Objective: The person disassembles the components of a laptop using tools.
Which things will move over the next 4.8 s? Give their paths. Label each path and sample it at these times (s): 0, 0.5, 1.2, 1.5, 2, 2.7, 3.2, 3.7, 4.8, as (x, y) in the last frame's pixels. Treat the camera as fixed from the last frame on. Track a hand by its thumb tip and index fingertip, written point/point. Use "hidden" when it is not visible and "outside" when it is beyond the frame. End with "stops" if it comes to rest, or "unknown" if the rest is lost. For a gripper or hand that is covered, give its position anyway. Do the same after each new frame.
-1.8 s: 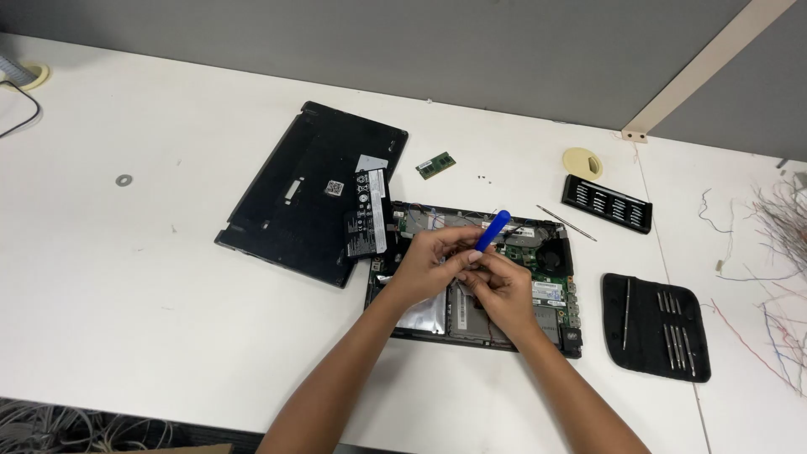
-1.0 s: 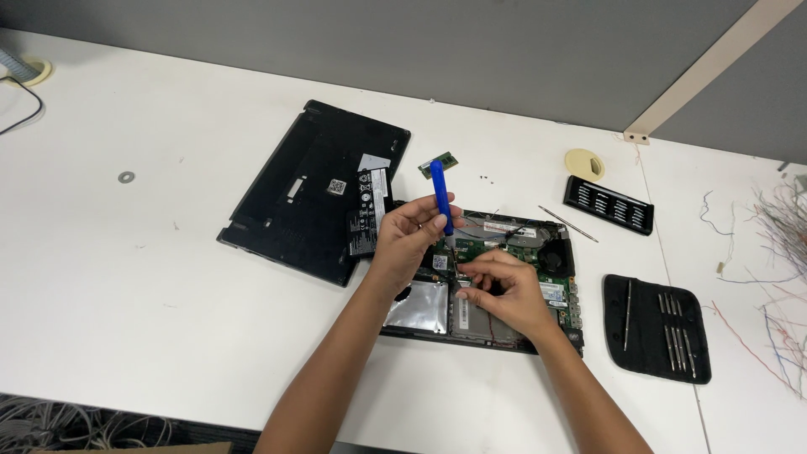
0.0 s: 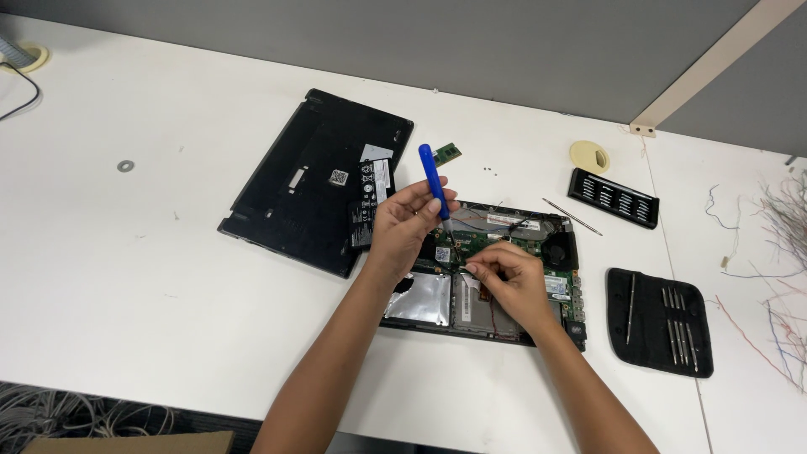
blue-handled screwdriver: (438, 193) (428, 189) (443, 202) (444, 202) (476, 222) (481, 253) (488, 260) (485, 266) (481, 268)
tiny dark screw: hidden (441, 296) (599, 253) (596, 254) hidden hidden hidden hidden hidden
left hand: (440, 202)/(446, 182) (429, 196)/(434, 176) (445, 210)/(450, 192) (448, 212)/(452, 195) (477, 244)/(480, 215) (492, 261)/(501, 240) (486, 257)/(498, 233) stops
right hand: (470, 267)/(469, 263) (446, 300)/(445, 294) (606, 252)/(610, 253) (602, 252)/(604, 250) (536, 247)/(528, 241) (473, 289)/(476, 275) (469, 291)/(471, 287) (465, 301)/(467, 296) (465, 299)/(474, 301)

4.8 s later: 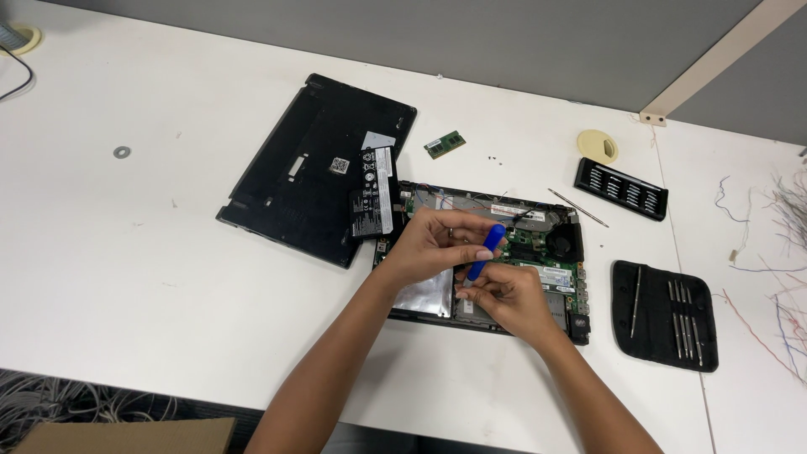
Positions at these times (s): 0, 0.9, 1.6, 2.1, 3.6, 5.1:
left hand: (485, 254)/(496, 228) (486, 272)/(500, 249) (499, 285)/(487, 262) (506, 280)/(512, 251) (495, 276)/(503, 245) (486, 254)/(493, 220)
right hand: (465, 290)/(474, 293) (467, 292)/(460, 286) (462, 304)/(472, 301) (476, 288)/(480, 284) (465, 291)/(468, 268) (488, 277)/(479, 270)

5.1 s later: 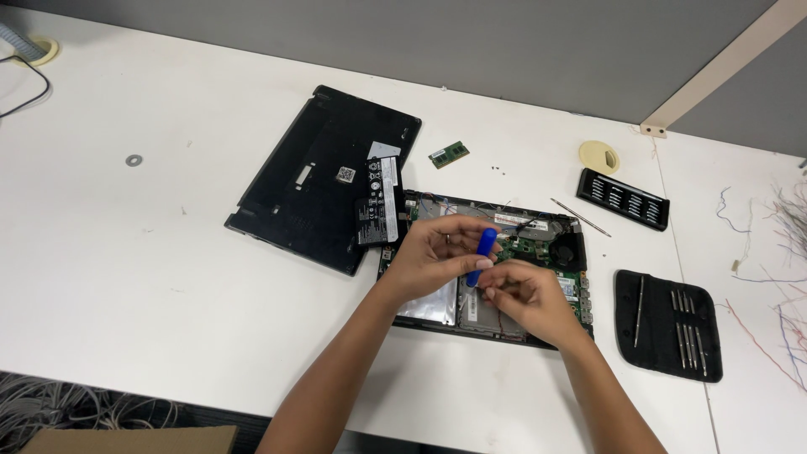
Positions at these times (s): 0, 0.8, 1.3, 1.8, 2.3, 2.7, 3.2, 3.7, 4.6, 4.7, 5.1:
blue-handled screwdriver: (479, 262) (466, 242) (458, 239) (474, 249) (477, 248) (476, 246) (498, 266) (571, 233) (585, 235) (577, 238) (563, 244)
tiny dark screw: hidden (475, 301) (584, 245) (616, 248) (603, 245) stops
left hand: (488, 264)/(495, 231) (468, 235)/(467, 203) (461, 231)/(456, 201) (479, 246)/(477, 219) (481, 246)/(480, 219) (480, 242)/(482, 215) (499, 263)/(506, 235) (496, 257)/(501, 239) (469, 224)/(472, 214) (470, 227)/(474, 218) (478, 240)/(478, 234)
right hand: (490, 287)/(481, 279) (474, 308)/(473, 302) (577, 255)/(576, 251) (625, 255)/(620, 244) (625, 260)/(617, 245) (618, 249)/(615, 239) (498, 297)/(498, 270) (547, 257)/(551, 231) (559, 254)/(575, 221) (555, 256)/(568, 223) (542, 263)/(553, 228)

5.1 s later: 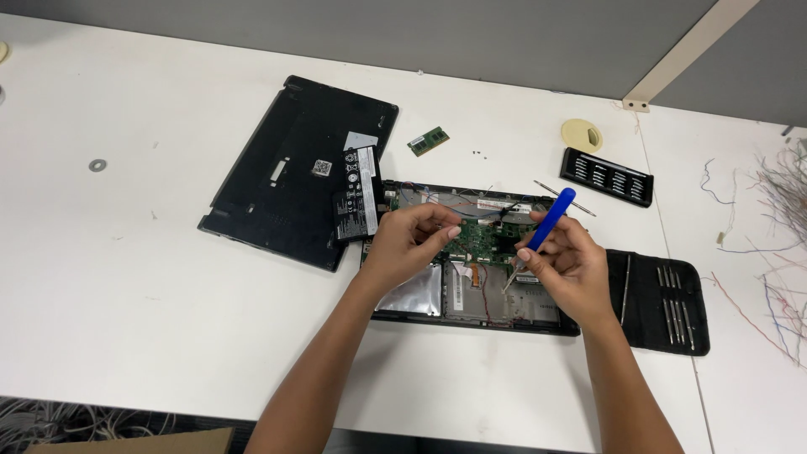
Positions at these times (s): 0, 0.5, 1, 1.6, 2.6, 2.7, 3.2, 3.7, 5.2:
blue-handled screwdriver: (543, 231) (533, 234) (530, 238) (509, 256) (469, 265) (473, 264) (474, 258) (498, 266) (525, 241)
left hand: (457, 232)/(458, 225) (437, 265)/(430, 254) (460, 283)/(463, 273) (438, 240)/(446, 237) (435, 234)/(436, 231) (436, 235)/(435, 232) (436, 238)/(435, 235) (443, 254)/(442, 246) (447, 271)/(448, 252)
right hand: (523, 251)/(533, 215) (513, 254)/(519, 227) (518, 248)/(516, 238) (497, 260)/(503, 250) (475, 275)/(481, 262) (476, 271)/(484, 261) (477, 267)/(485, 256) (489, 275)/(497, 263) (506, 267)/(512, 270)

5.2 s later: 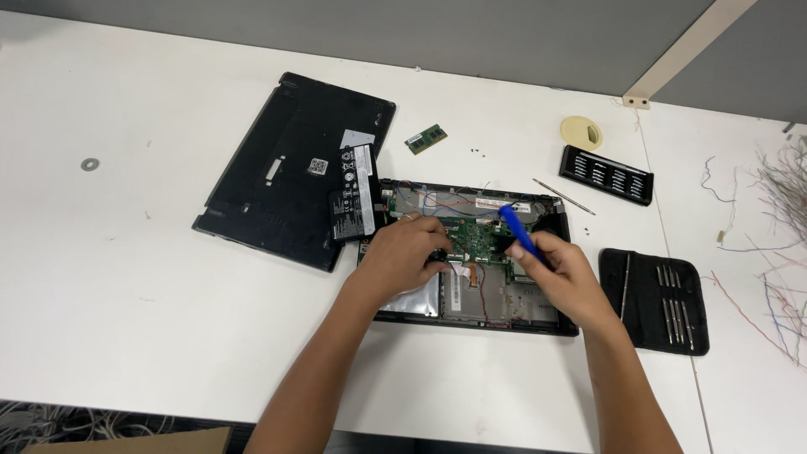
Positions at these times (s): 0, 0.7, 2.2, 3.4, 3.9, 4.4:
blue-handled screwdriver: (525, 241) (503, 264) (499, 264) (485, 267) (486, 259) (483, 259)
left hand: (446, 271)/(447, 253) (442, 250)/(450, 250) (440, 251)/(448, 251) (461, 228)/(476, 222) (485, 266)/(498, 244) (485, 270)/(497, 251)
right hand: (506, 267)/(512, 270) (478, 272)/(477, 265) (471, 276)/(475, 267) (456, 274)/(466, 270) (467, 276)/(469, 266) (463, 275)/(466, 266)

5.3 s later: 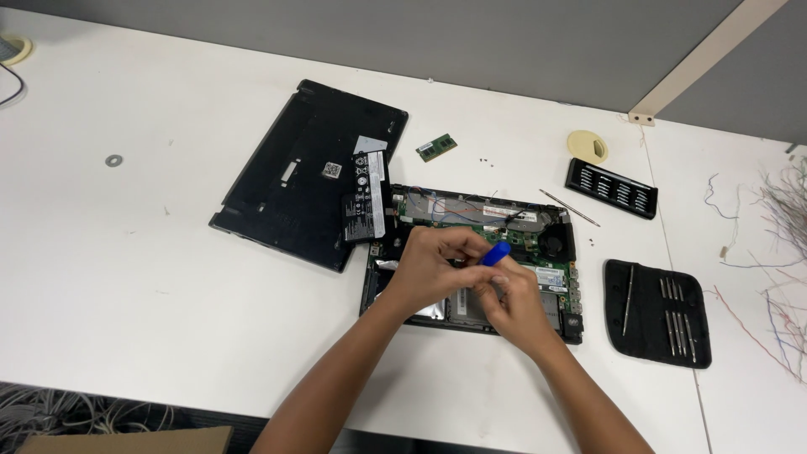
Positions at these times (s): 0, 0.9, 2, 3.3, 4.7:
left hand: (497, 274)/(489, 258) (497, 267)/(494, 241) (489, 270)/(495, 242) (486, 268)/(503, 245) (496, 271)/(504, 238)

